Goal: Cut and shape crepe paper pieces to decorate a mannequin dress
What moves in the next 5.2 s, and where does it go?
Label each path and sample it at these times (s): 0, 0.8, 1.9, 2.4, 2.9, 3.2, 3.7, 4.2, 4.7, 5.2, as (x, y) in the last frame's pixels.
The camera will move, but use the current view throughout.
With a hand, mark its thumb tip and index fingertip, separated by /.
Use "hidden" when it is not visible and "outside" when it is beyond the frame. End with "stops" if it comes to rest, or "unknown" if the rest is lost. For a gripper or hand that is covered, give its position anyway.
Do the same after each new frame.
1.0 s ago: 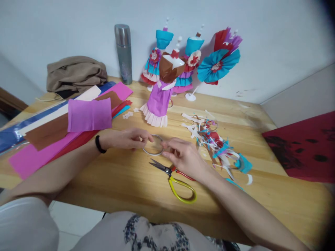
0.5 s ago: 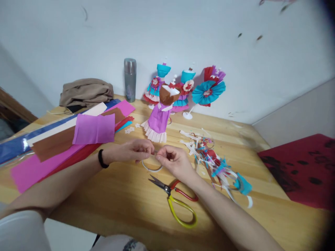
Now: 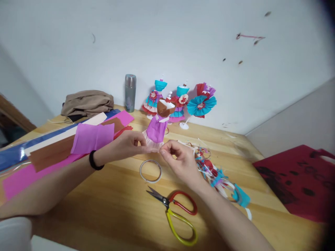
left hand: (152, 149)/(144, 151) (156, 115)/(157, 113) (160, 118)/(163, 119) (162, 117)/(165, 116) (164, 120)/(166, 116) stops
right hand: (161, 150)/(162, 156) (167, 121)/(167, 124) (168, 126)/(168, 129) (167, 127)/(166, 130) (166, 122)/(166, 125) (165, 120)/(165, 123) (166, 119)/(167, 124) stops

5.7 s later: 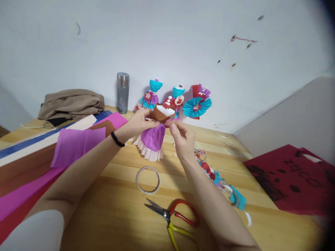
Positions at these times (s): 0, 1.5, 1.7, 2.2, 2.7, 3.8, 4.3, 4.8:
right hand: (170, 124)/(165, 128) (165, 121)/(167, 120) (167, 120)/(167, 123) (165, 124)/(165, 122) (165, 125)/(165, 122) (168, 122)/(169, 125) (168, 121)/(168, 126) (166, 122)/(166, 127)

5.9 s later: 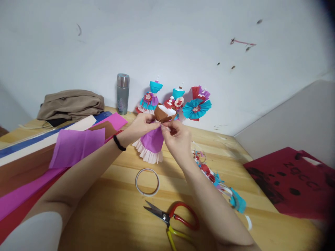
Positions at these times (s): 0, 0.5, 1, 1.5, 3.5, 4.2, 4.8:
left hand: (162, 125)/(162, 125) (162, 127)/(161, 127) (163, 126)/(159, 128) (162, 125)/(157, 128) (158, 131)/(158, 128) (158, 132)/(163, 127) (163, 137)/(166, 124)
right hand: (163, 126)/(161, 128) (162, 129)/(160, 129) (164, 131)/(159, 126) (164, 132)/(160, 125) (161, 133)/(159, 123) (162, 135)/(158, 123) (175, 184)/(172, 187)

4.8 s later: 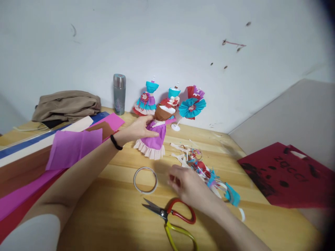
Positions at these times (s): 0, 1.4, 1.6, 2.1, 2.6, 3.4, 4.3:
scissors with red and yellow handles: (166, 215) (177, 156) (174, 154) (172, 145) (173, 140) (175, 135) (178, 143)
left hand: (159, 135)/(163, 123) (151, 129)/(149, 126) (151, 128)/(147, 131) (151, 125)/(148, 129) (150, 126)/(147, 130) (150, 127)/(145, 131) (151, 135)/(144, 139)
right hand: (172, 181)/(169, 184) (190, 169)/(168, 160) (187, 160)/(164, 158) (178, 146)/(161, 148) (178, 141)/(163, 145) (178, 135)/(168, 141) (184, 147)/(172, 149)

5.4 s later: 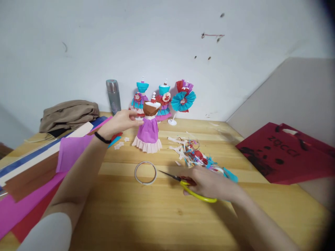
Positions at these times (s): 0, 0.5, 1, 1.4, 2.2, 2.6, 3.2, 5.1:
mannequin in purple and brown paper dress: (149, 127) (147, 128) (147, 121) (142, 117) (148, 121) (145, 121) (145, 123) (147, 128)
left hand: (143, 121)/(138, 123) (154, 119)/(156, 116) (152, 111)/(152, 111) (144, 103)/(141, 108) (151, 108)/(146, 114) (148, 108)/(145, 112) (152, 114)/(149, 113) (149, 123)/(152, 118)

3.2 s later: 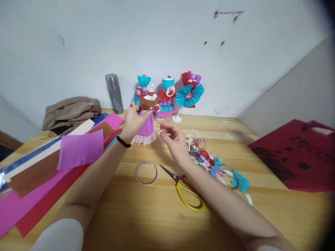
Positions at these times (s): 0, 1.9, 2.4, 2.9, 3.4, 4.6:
left hand: (153, 110)/(150, 110) (150, 121)/(153, 115) stops
right hand: (159, 133)/(161, 127) (149, 119)/(147, 114) (149, 119)/(146, 114) (150, 121)/(148, 116) (166, 146)/(162, 143) (161, 135)/(162, 131)

